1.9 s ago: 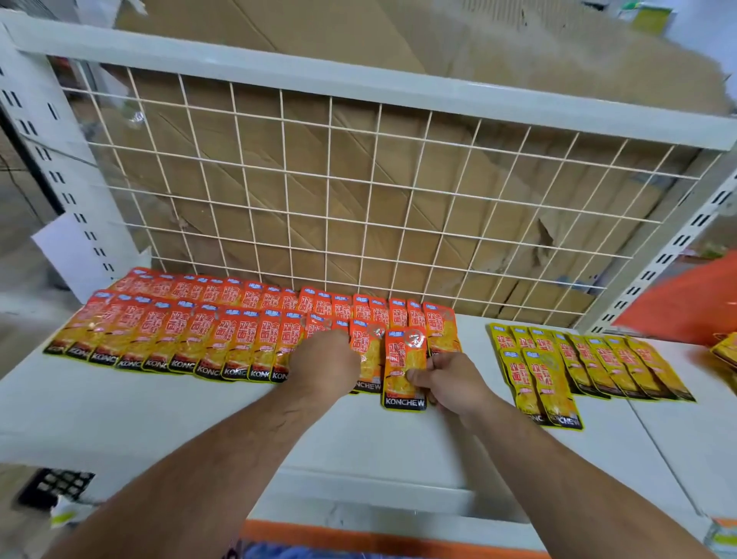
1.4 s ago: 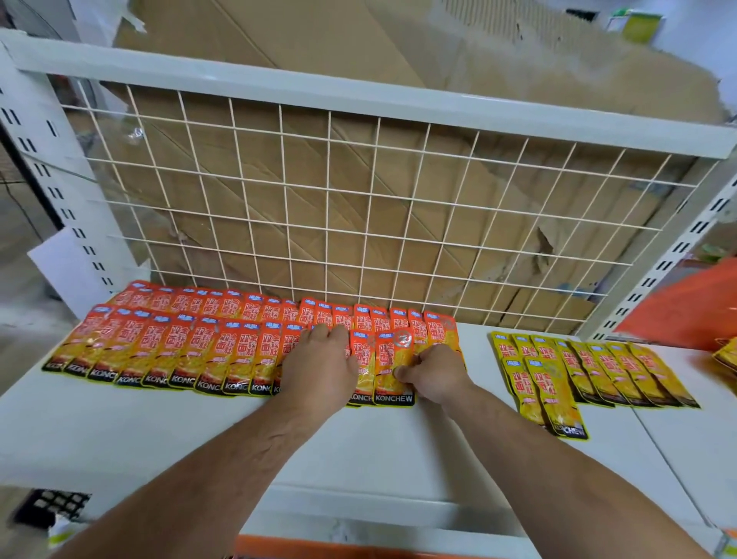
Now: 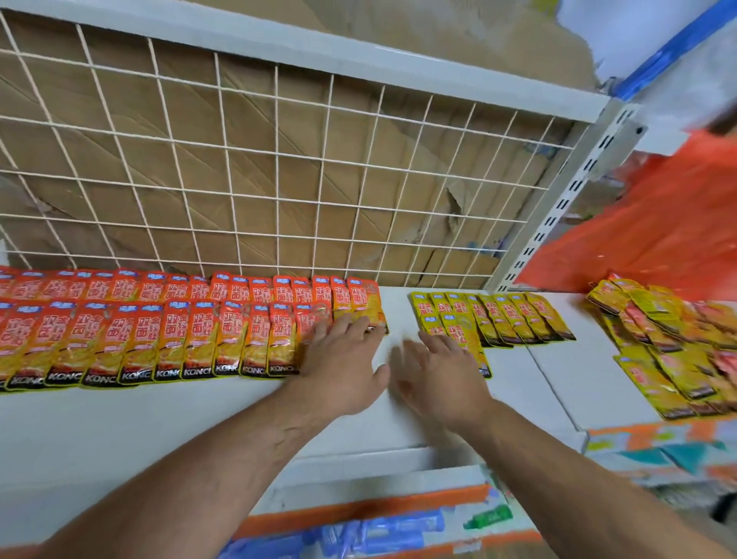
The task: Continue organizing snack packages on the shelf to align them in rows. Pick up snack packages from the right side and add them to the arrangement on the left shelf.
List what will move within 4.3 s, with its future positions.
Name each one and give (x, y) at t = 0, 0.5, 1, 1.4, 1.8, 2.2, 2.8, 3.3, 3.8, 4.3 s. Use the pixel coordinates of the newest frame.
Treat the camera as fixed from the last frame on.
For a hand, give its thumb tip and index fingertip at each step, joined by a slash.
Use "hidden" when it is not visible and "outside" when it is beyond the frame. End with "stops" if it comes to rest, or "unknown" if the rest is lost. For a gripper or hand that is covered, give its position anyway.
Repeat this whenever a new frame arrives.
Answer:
yellow snack packet: (654, 386) (654, 386) (654, 386) (654, 386) (652, 381) (644, 379) (653, 383) (582, 389) (488, 345) (483, 345)
yellow snack packet: (685, 372) (685, 372) (685, 372) (685, 372) (681, 369) (679, 378) (686, 387) (627, 380) (539, 353) (524, 346)
left hand: (389, 358)/(382, 319) (576, 417)/(551, 373) (717, 442)/(683, 399) (685, 386)/(644, 363) (678, 394)/(625, 362) (658, 391)/(630, 373) (652, 391)/(657, 381) (582, 402)/(590, 392) (494, 344)/(472, 349) (474, 343)/(475, 348)
right hand: (396, 377)/(403, 343) (579, 430)/(576, 389) (718, 455)/(713, 416) (698, 396)/(696, 381) (683, 374)/(695, 364) (682, 378)/(694, 371) (693, 397)/(688, 393) (629, 381)/(648, 379) (540, 356)/(566, 350) (526, 349)/(544, 342)

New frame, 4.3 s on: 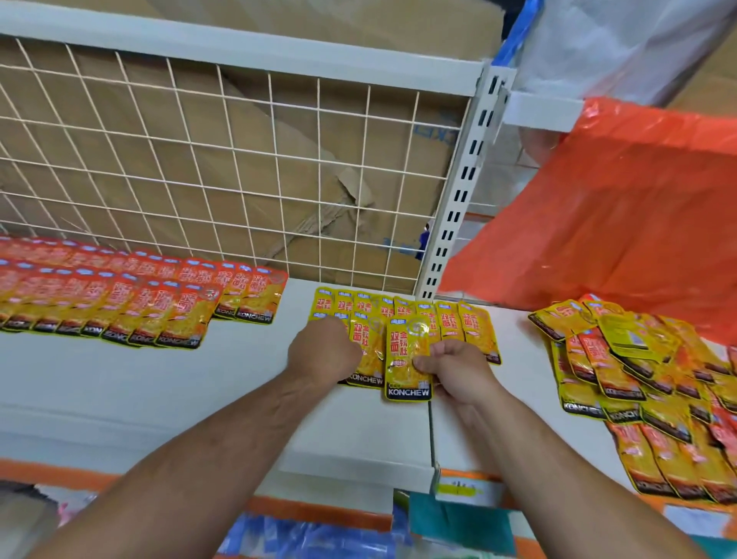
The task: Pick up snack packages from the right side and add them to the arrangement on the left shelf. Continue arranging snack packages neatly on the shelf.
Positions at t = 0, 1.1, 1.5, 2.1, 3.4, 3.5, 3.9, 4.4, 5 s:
yellow snack packet: (408, 358) (389, 352) stops
red and orange snack packet: outside outside outside outside outside outside outside (703, 438) (346, 449)
red and orange snack packet: outside outside outside outside outside outside outside outside (388, 455)
left hand: (348, 345)/(340, 350) (346, 335)/(332, 328) (370, 337)/(356, 318) (524, 426)/(523, 383) outside/(729, 453) outside/(729, 448) outside (709, 452)/(719, 452) (352, 470)/(349, 463)
right hand: (409, 362)/(429, 357) (399, 354)/(411, 355) (404, 349)/(419, 349) (550, 448)/(572, 421) outside outside outside outside (389, 474)/(411, 480)

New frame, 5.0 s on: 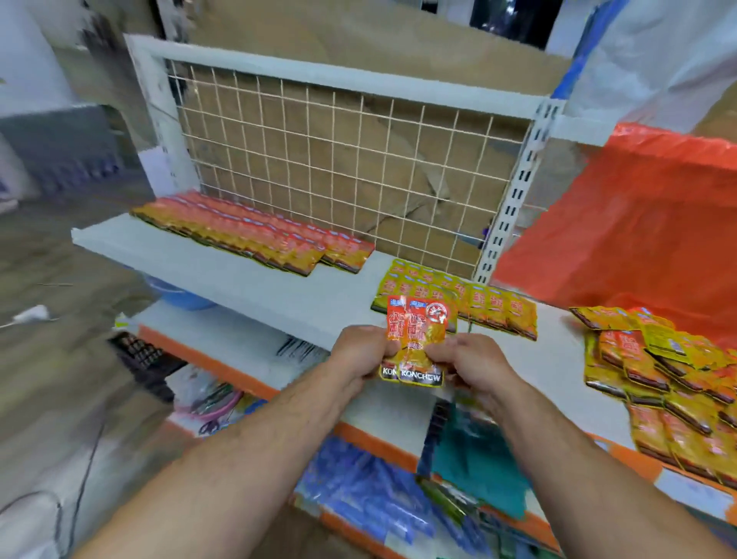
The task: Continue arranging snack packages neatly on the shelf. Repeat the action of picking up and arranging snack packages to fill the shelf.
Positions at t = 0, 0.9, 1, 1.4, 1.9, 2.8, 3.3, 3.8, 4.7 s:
red and orange snack packet: (396, 339) (299, 256) (302, 253) (305, 246) (300, 245) (298, 241) (294, 237) (291, 229) (311, 252)
red and orange snack packet: (424, 342) (319, 260) (324, 258) (330, 257) (325, 254) (327, 260) (328, 262) (326, 261) (333, 266)
left hand: (398, 349)/(396, 348) (302, 268)/(299, 263) (304, 262)/(301, 261) (305, 257)/(302, 258) (307, 252)/(300, 253) (304, 252)/(299, 252) (307, 237)/(305, 233) (308, 247)/(315, 237) (413, 349)/(431, 329)
right hand: (422, 353)/(436, 357) (327, 273)/(340, 273) (332, 271)/(344, 270) (333, 267)/(341, 272) (330, 264)/(339, 264) (333, 266)/(339, 269) (333, 263)/(343, 263) (329, 255)/(339, 264) (422, 361)/(461, 351)

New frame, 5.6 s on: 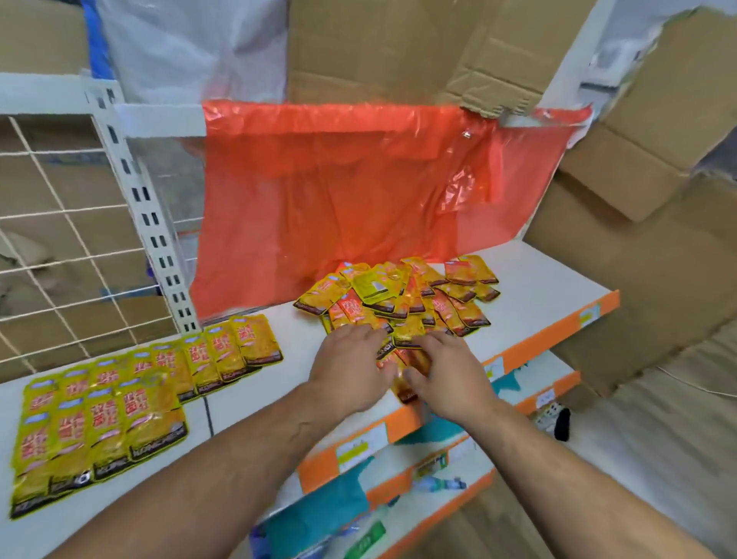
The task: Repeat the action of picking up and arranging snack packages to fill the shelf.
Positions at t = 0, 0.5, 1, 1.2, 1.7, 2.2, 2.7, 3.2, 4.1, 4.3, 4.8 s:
yellow snack packet: (373, 285) (373, 285) (391, 290) (398, 294) (392, 303) (330, 351) (198, 515) (188, 482) (176, 405) (176, 405) (167, 409)
yellow snack packet: hidden (398, 266) (397, 273) (409, 272) (410, 304) (365, 340) (250, 484) (236, 458) (226, 397) (224, 396) (203, 392)
left hand: (395, 358)/(384, 330) (345, 299)/(336, 303) (401, 301)/(382, 297) (413, 309)/(387, 298) (390, 322)/(385, 310) (337, 369)/(320, 345) (190, 556)/(190, 519) (185, 510)/(174, 493) (155, 420)/(150, 411) (155, 420)/(145, 414) (150, 413)/(137, 407)
right hand: (404, 365)/(414, 332) (385, 285)/(397, 289) (397, 290)/(399, 275) (407, 296)/(416, 287) (408, 282)/(420, 287) (361, 339)/(385, 324) (246, 473)/(280, 454) (243, 449)/(274, 435) (229, 390)/(252, 378) (231, 389)/(252, 377) (208, 388)/(229, 376)

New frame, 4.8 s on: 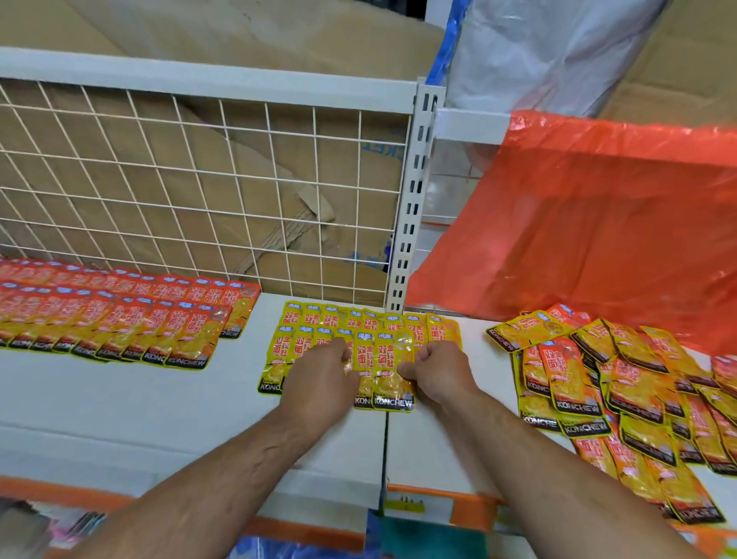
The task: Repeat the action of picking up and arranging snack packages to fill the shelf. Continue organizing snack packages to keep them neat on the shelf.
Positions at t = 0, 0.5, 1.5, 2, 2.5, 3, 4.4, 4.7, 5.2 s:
yellow snack packet: (529, 330) (529, 330) (529, 330) (558, 328) (560, 346) (564, 346) (416, 374) stops
yellow snack packet: (634, 345) (634, 345) (634, 345) (646, 341) (629, 349) (625, 336) (462, 383) (454, 383) (442, 377)
left hand: (354, 367)/(347, 358) (355, 365)/(348, 358) (515, 372)/(515, 358) (569, 351)/(546, 355) (580, 357)/(549, 329) (558, 344)/(563, 339) (399, 363)/(395, 357) (403, 359)/(394, 352) (401, 366)/(393, 353)
right hand: (397, 369)/(419, 369) (403, 368)/(416, 367) (581, 382)/(592, 383) (616, 362)/(622, 361) (626, 351)/(660, 340) (633, 342)/(648, 356) (467, 385)/(488, 387) (459, 384)/(478, 386) (453, 373)/(466, 375)

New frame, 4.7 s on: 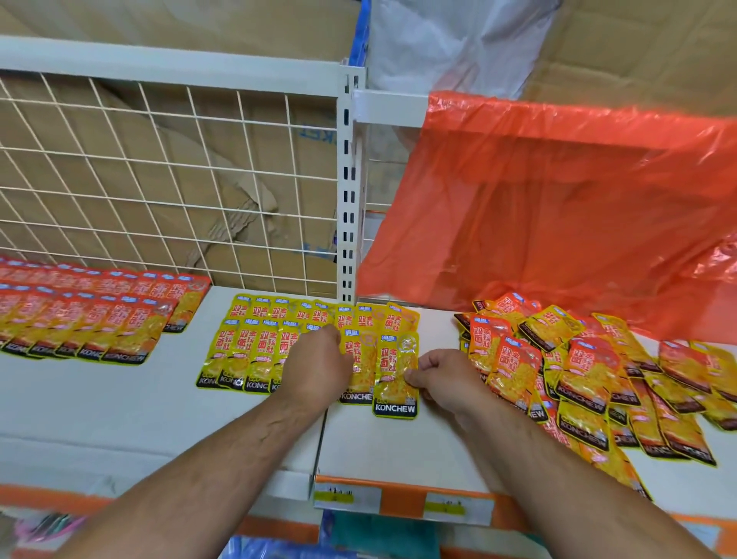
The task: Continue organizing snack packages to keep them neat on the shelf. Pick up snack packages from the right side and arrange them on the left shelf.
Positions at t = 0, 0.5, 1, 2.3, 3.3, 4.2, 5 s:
red and orange snack packet: (484, 343) (484, 343) (484, 343) (516, 339) (456, 368) outside outside
red and orange snack packet: (512, 371) (512, 371) (512, 371) (511, 376) (456, 362) (50, 466) outside
left hand: (345, 350)/(338, 344) (342, 357)/(336, 344) (351, 356)/(345, 345) (485, 353)/(475, 348) (424, 374)/(418, 375) outside outside
right hand: (401, 374)/(419, 375) (397, 363)/(408, 365) (402, 361)/(410, 360) (509, 370)/(549, 345) (457, 361)/(493, 375) (46, 469)/(64, 480) outside

